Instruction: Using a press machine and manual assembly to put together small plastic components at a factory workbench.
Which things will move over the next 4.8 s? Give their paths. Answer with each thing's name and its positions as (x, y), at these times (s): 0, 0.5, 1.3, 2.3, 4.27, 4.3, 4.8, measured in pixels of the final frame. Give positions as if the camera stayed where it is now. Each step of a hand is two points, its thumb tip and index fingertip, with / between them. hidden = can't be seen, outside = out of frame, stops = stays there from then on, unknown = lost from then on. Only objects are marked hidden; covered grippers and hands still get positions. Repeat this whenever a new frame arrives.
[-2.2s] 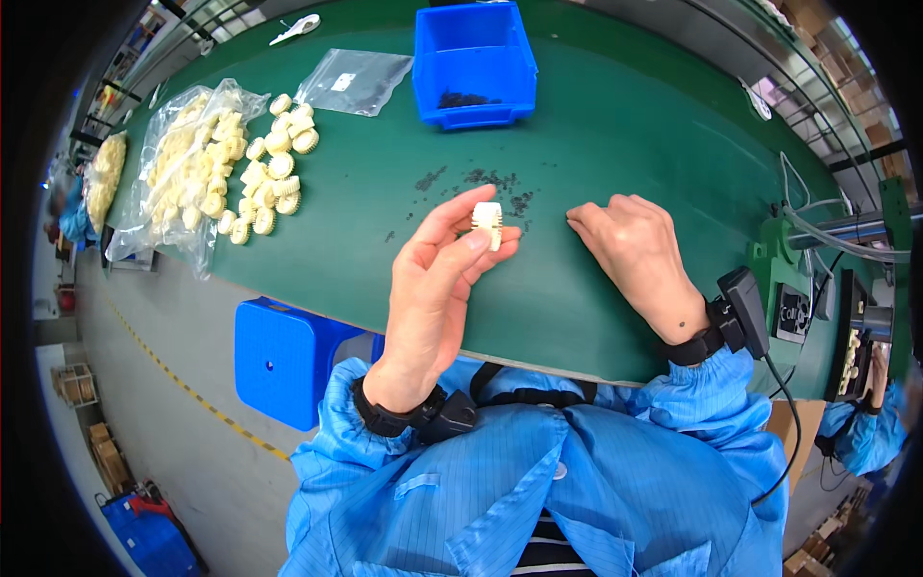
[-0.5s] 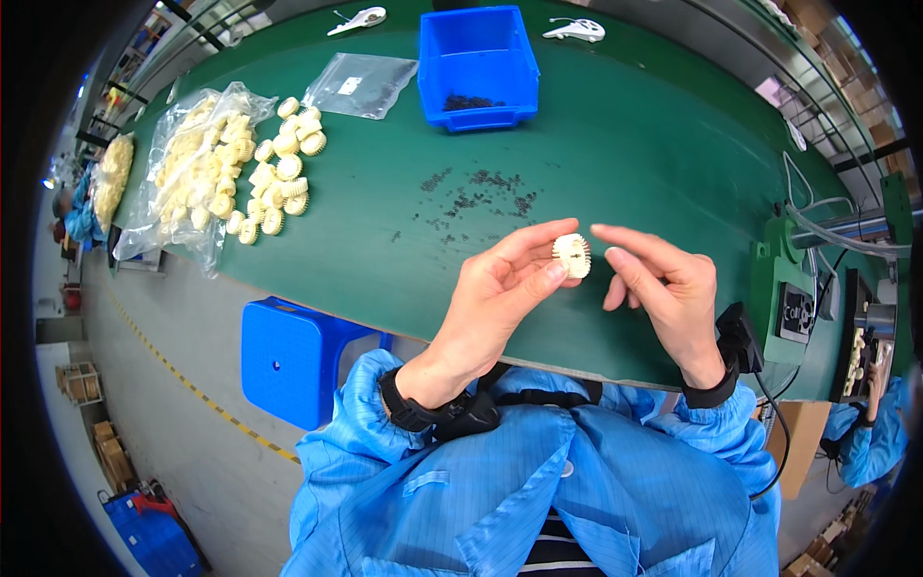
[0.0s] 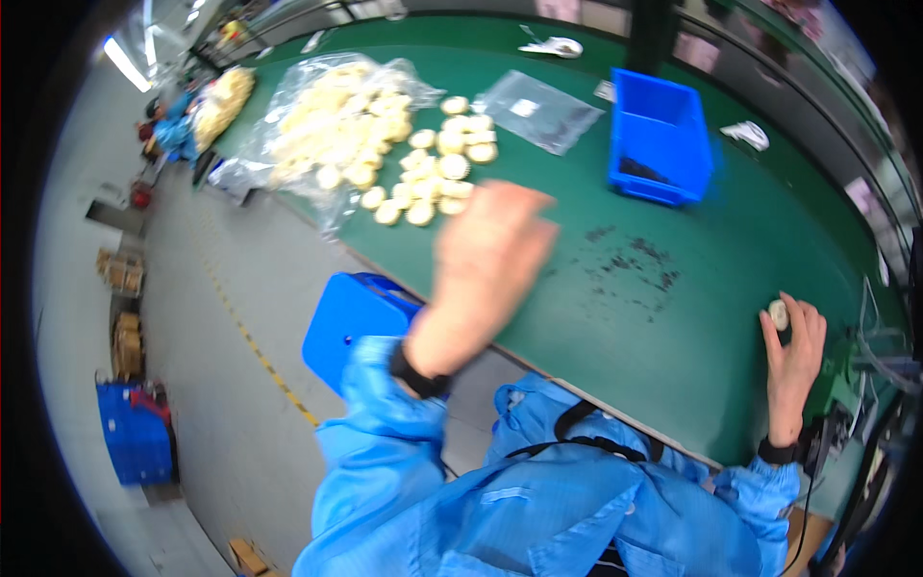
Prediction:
cream plastic gear: hidden (448, 196) (459, 192) (662, 315) hidden hidden (752, 287)
cream plastic gear: hidden hidden hidden hidden (549, 248) (551, 246) (656, 323)
left hand: (540, 232)/(545, 201) (437, 196)/(440, 180) (443, 198)/(440, 185) (661, 326)/(665, 289) (536, 236)/(550, 216) (539, 238)/(555, 219) (649, 316)/(674, 297)
right hand: (768, 321)/(784, 300) (701, 265)/(708, 260) (704, 256)/(711, 258) (679, 320)/(682, 308) (707, 259)/(707, 257) (708, 261)/(707, 258) (682, 337)/(689, 327)

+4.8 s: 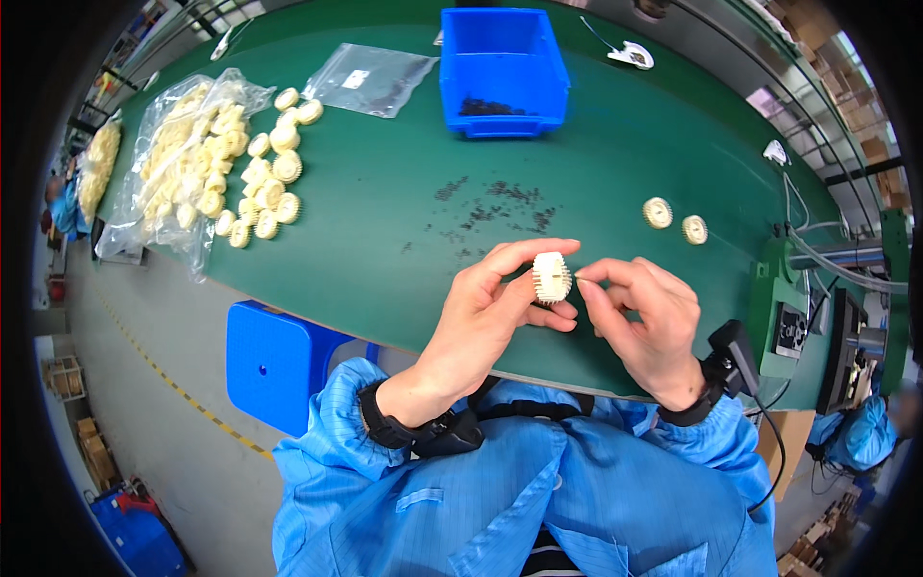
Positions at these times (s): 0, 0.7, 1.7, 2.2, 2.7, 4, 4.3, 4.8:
cream plastic gear: (551, 277) (585, 290) (582, 295) (586, 295) (632, 296) hidden (680, 250) (680, 250)
cream plastic gear: hidden hidden hidden hidden (595, 310) (515, 279) (517, 264) (541, 273)
left hand: (539, 272)/(566, 243) (573, 282)/(592, 268) (573, 296)/(587, 273) (572, 285)/(596, 270) (586, 316)/(598, 286) (500, 272)/(519, 248) (508, 257)/(527, 234) (544, 277)/(548, 246)
right hand: (586, 285)/(590, 273) (598, 289)/(602, 278) (596, 293)/(594, 287) (589, 323)/(600, 259) (611, 320)/(619, 269) (587, 216)/(590, 214) (583, 208)/(584, 204) (563, 272)/(557, 258)

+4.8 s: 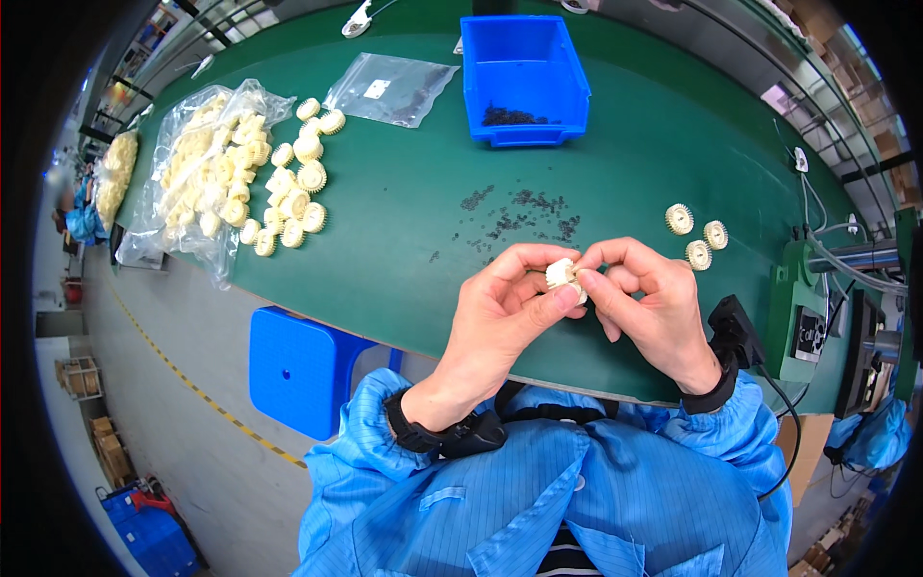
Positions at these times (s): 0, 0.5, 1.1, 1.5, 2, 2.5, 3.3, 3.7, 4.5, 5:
cream plastic gear: (564, 280) (561, 277) (569, 292) (602, 302) hidden hidden (674, 269) stops
cream plastic gear: hidden hidden hidden hidden hidden hidden (448, 283) (553, 301) (566, 314) (582, 306)
left hand: (567, 284)/(570, 253) (569, 284)/(567, 248) (574, 298)/(582, 268) (585, 314)/(595, 262) (338, 192)/(303, 140) (357, 197)/(351, 159) (435, 271)/(472, 243) (533, 293)/(561, 264) (556, 315)/(566, 281) (562, 298)/(580, 264)
right hand: (586, 279)/(580, 266) (584, 281)/(579, 265) (584, 306)/(582, 296) (594, 328)/(603, 274) (653, 277)/(653, 234) (437, 197)/(446, 195) (506, 279)/(508, 263) (580, 306)/(580, 294) (575, 319)/(575, 310) (579, 324)/(589, 279)

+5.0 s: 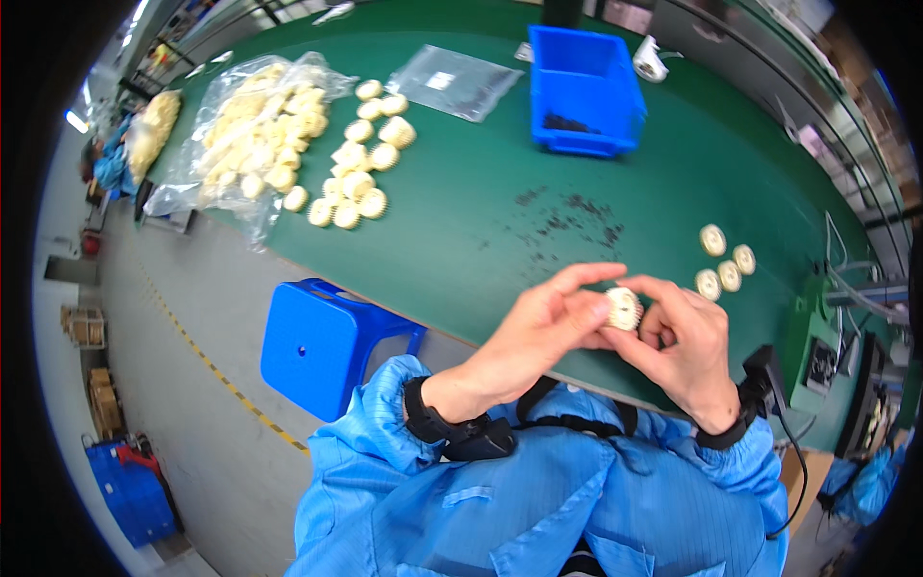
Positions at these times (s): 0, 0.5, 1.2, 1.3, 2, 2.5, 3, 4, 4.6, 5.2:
cream plastic gear: (622, 309) hidden hidden hidden hidden hidden (686, 284) stops
cream plastic gear: hidden hidden (541, 281) (580, 298) (609, 316) (606, 304) (610, 300) (611, 304) hidden hidden
cream plastic gear: (372, 203) (372, 203) (372, 203) (372, 203) (372, 203) (372, 203) (372, 203) (372, 203) (372, 203) (401, 218)
left hand: (605, 299)/(620, 271) (386, 149)/(376, 116) (541, 294)/(555, 253) (577, 308)/(590, 271) (609, 329)/(610, 296) (604, 315)/(605, 282) (611, 314)/(605, 277) (608, 319)/(610, 280) (379, 227)/(368, 194) (395, 238)/(390, 228)
right hand: (614, 328)/(630, 285) (668, 278)/(675, 241) (640, 228)/(647, 224) (649, 236)/(656, 231) (649, 242)/(652, 235) (633, 239)/(638, 233) (627, 303)/(625, 289) (645, 318)/(639, 293) (690, 302)/(702, 267) (654, 240)/(651, 237)

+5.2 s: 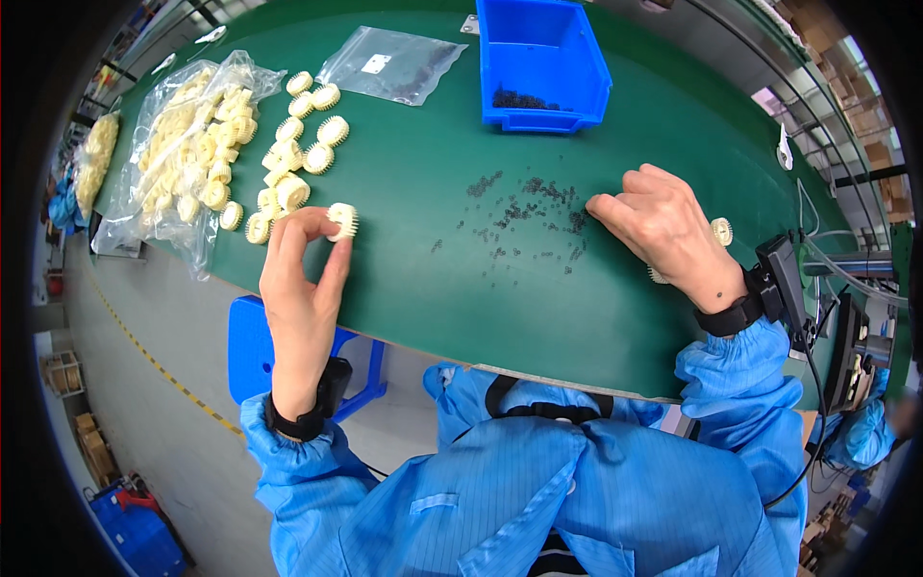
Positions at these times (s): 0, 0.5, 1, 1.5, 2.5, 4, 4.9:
cream plastic gear: (342, 221) (573, 336) (566, 312) (574, 283) (567, 290) (589, 281) (582, 295)
left hand: (338, 244)/(332, 234) (572, 353)/(569, 311) (564, 331)/(568, 279) (580, 302)/(576, 257) (569, 308)/(569, 261) (593, 301)/(583, 254) (577, 319)/(571, 242)
right hand: (622, 218)/(619, 215) (611, 215)/(616, 209) (600, 209)/(604, 202) (609, 236)/(607, 238) (615, 245)/(615, 244) (609, 277)/(600, 275) (589, 337)/(600, 257)

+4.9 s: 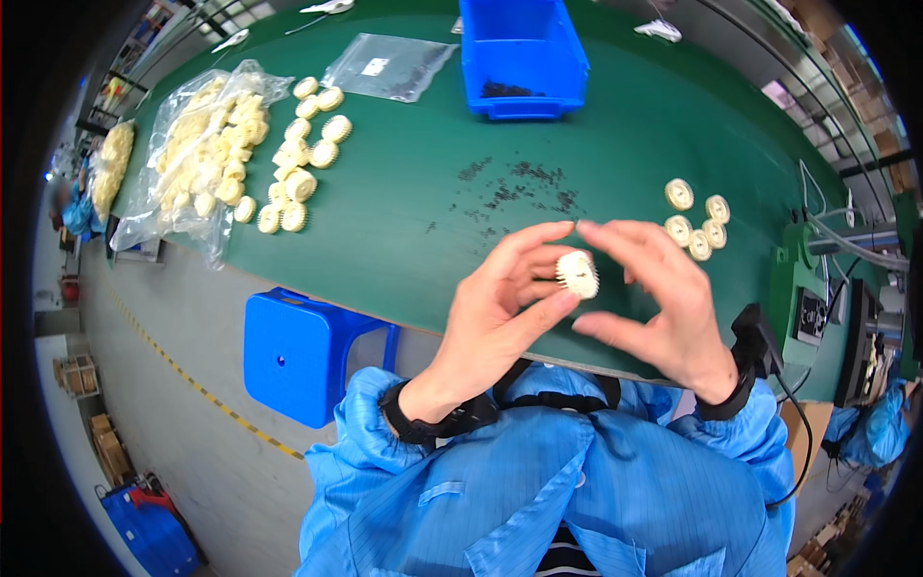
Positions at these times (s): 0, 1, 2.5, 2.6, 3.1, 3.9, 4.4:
cream plastic gear: (336, 128) (362, 123) (579, 258) (582, 265) (608, 282) hidden hidden
cream plastic gear: (323, 151) (323, 151) (323, 151) (323, 151) (323, 151) (379, 156) (561, 257)
left hand: (574, 297)/(567, 223) (363, 150)/(357, 114) (573, 275)/(573, 231) (580, 281)/(582, 242) (585, 298)/(587, 234) (380, 182)/(375, 138) (558, 275)/(557, 232)
right hand: (586, 315)/(592, 234) (614, 204)/(619, 203) (596, 258)/(594, 252) (596, 265)/(594, 263) (606, 302)/(615, 251) (623, 227)/(625, 223) (613, 233)/(619, 230)

